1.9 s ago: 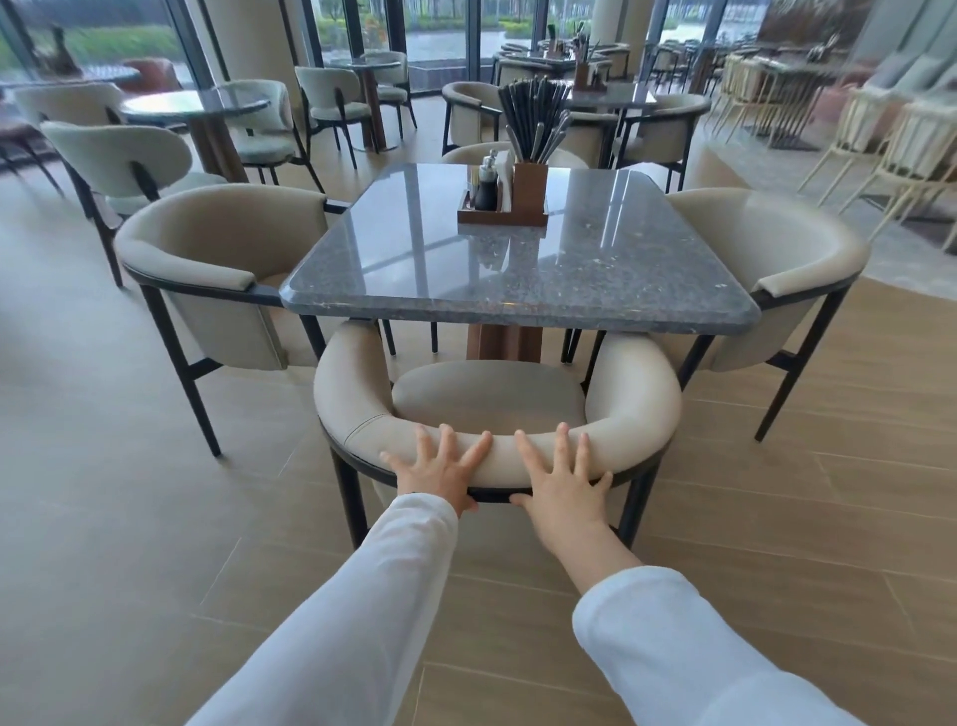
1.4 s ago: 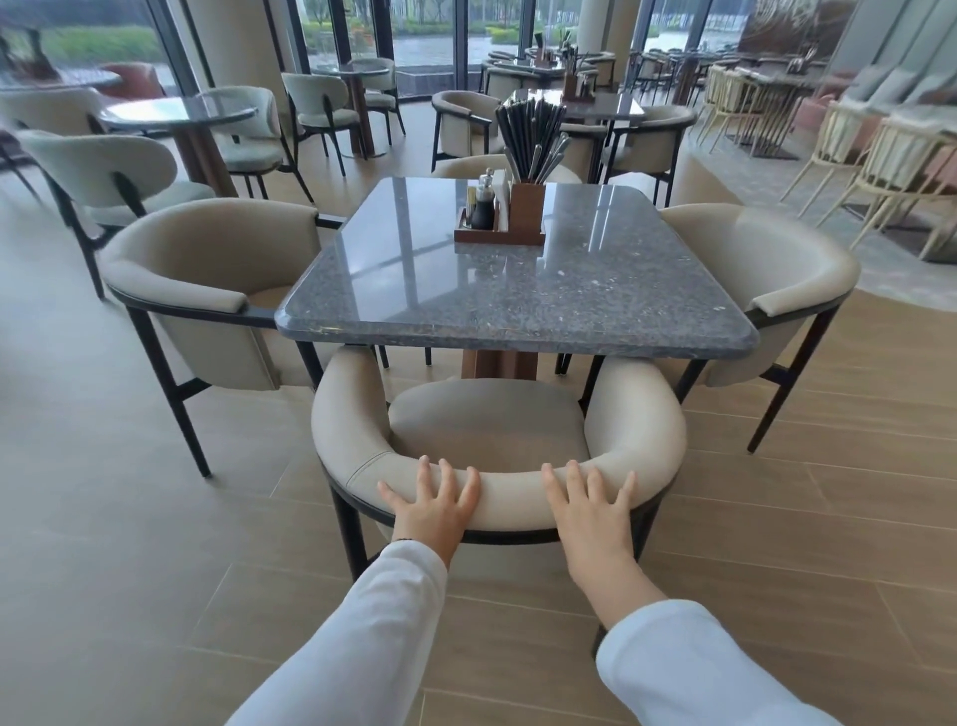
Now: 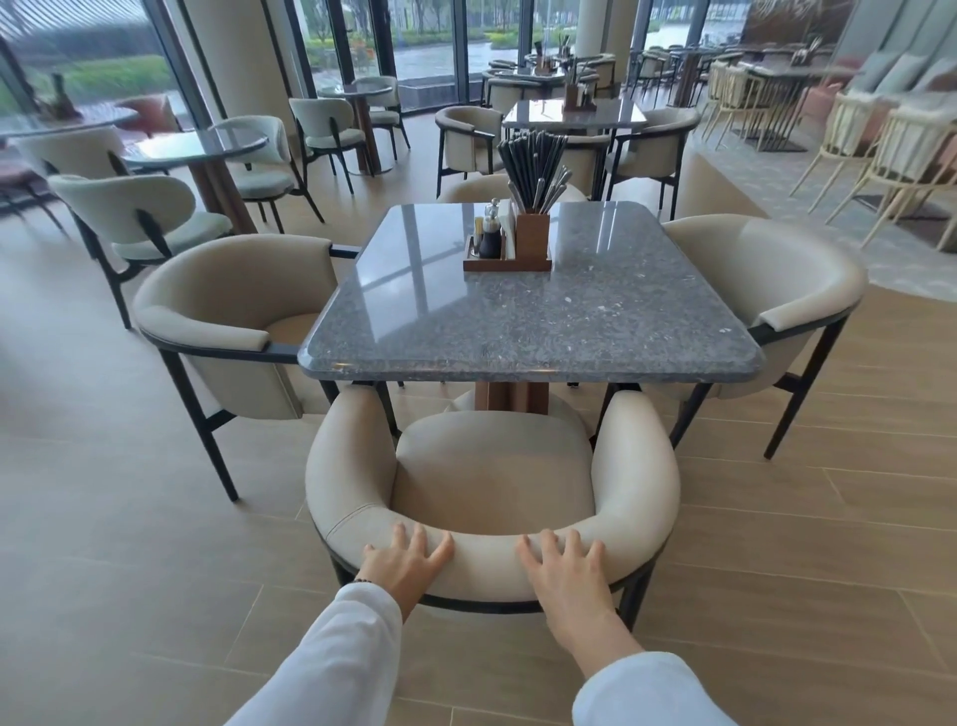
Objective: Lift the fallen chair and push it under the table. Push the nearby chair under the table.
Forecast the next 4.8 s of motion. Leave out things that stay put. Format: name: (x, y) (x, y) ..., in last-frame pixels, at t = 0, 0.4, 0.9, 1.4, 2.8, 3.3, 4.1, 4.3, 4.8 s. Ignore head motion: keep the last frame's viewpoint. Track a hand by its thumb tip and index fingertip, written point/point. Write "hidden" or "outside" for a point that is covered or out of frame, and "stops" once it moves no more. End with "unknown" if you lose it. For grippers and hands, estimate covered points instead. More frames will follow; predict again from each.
beige curved armchair with black legs: (492, 498) (493, 496) (566, 485) stops
beige curved armchair with black legs: (766, 296) (766, 296) (766, 296) (766, 296) (766, 296) (766, 296) (756, 273) stops
left hand: (400, 582)/(442, 527) (423, 581)/(447, 533) (624, 424)/(656, 427) (943, 290)/(944, 295) (886, 211)/(865, 216) (842, 210)/(812, 213) (822, 262)/(791, 247) (824, 262)/(790, 249) (829, 271)/(795, 254)
right hand: (559, 604)/(529, 535) (552, 582)/(542, 515) (762, 476)/(761, 519) outside (924, 194)/(905, 195) (841, 200)/(812, 201) (776, 231)/(774, 227) (769, 230)/(764, 230) (784, 242)/(766, 241)

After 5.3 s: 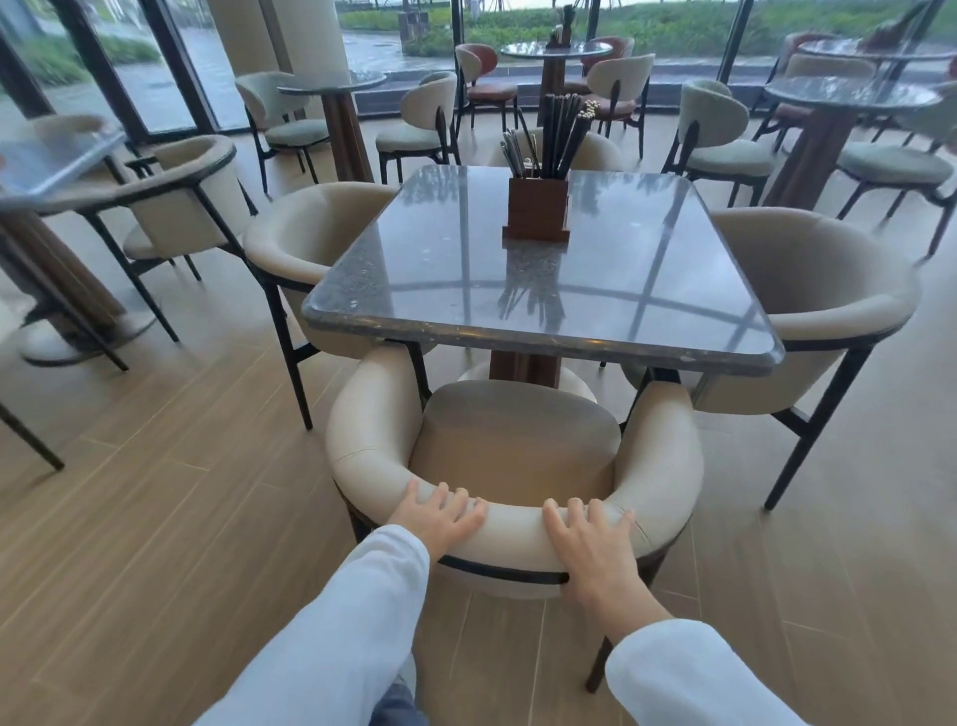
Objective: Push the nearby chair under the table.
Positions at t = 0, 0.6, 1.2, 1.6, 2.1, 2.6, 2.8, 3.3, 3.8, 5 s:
beige curved armchair with black legs: (513, 472) (508, 469) (511, 468) (509, 472) (519, 535) stops
left hand: (416, 549)/(477, 496) (415, 539)/(468, 492) (421, 560)/(475, 496) (441, 558)/(479, 493) (647, 588)/(650, 528) outside outside unknown
right hand: (572, 584)/(551, 501) (577, 580)/(553, 505) (584, 568)/(554, 504) (572, 581)/(557, 500) (861, 675)/(861, 610) unknown

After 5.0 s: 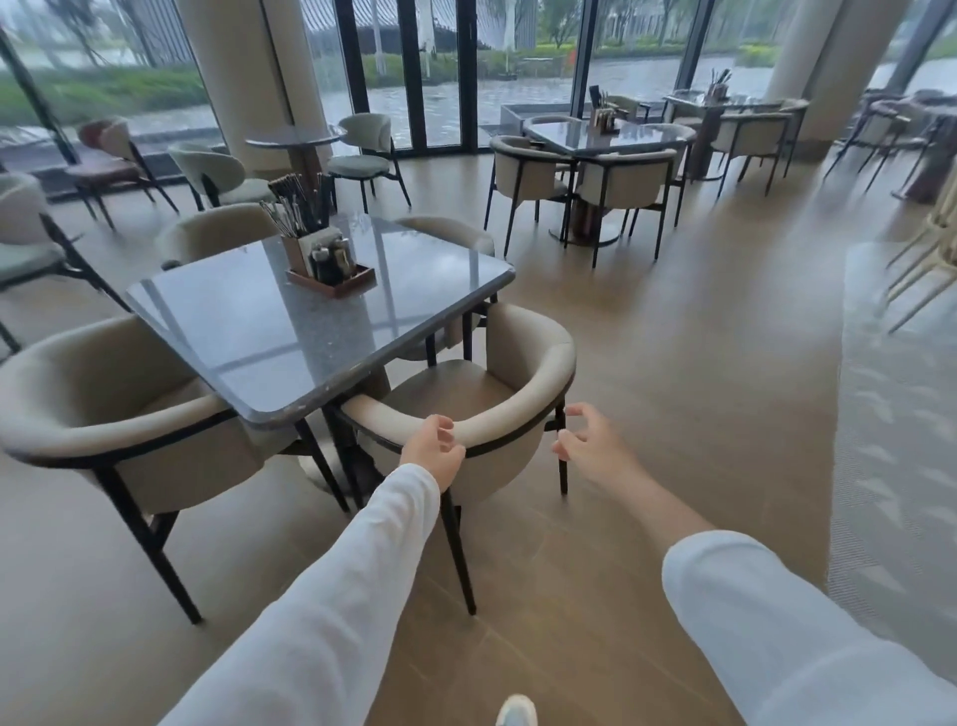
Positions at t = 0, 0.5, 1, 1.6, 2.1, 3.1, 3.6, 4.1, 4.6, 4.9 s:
left hand: (457, 447)/(452, 426) (506, 386)/(491, 370) (537, 420)/(500, 393) (517, 439)/(496, 403) (525, 455)/(505, 415) (515, 419)/(489, 401) (413, 407)/(392, 392) (183, 442)/(210, 438) (6, 431)/(15, 417) outside
right hand: (564, 433)/(563, 412) (558, 362)/(545, 340) (552, 388)/(524, 366) (555, 406)/(527, 391) (564, 417)/(532, 400) (532, 408)/(510, 382) (461, 380)/(455, 380) (307, 448)/(307, 438) (146, 426)/(155, 409) (73, 410)/(89, 400)

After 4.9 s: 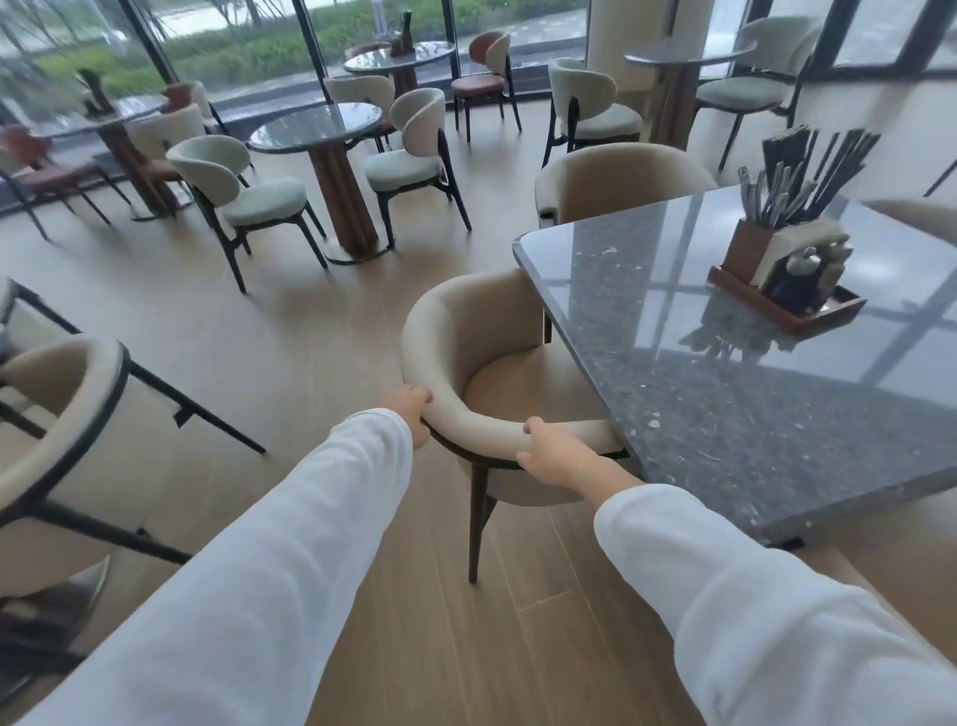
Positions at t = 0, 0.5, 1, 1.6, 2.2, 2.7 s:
beige curved armchair with black legs: (508, 382) (489, 376) (507, 375) (510, 388) (484, 412) (476, 409)
left hand: (418, 422)/(427, 392) (380, 365)/(409, 338) (412, 350)/(445, 338) (429, 370)/(448, 368) (403, 406)/(422, 403) (374, 416)/(411, 400)
right hand: (520, 451)/(528, 432) (433, 407)/(461, 392) (408, 409)/(453, 383) (440, 422)/(460, 389) (410, 466)/(433, 426) (389, 458)/(426, 421)

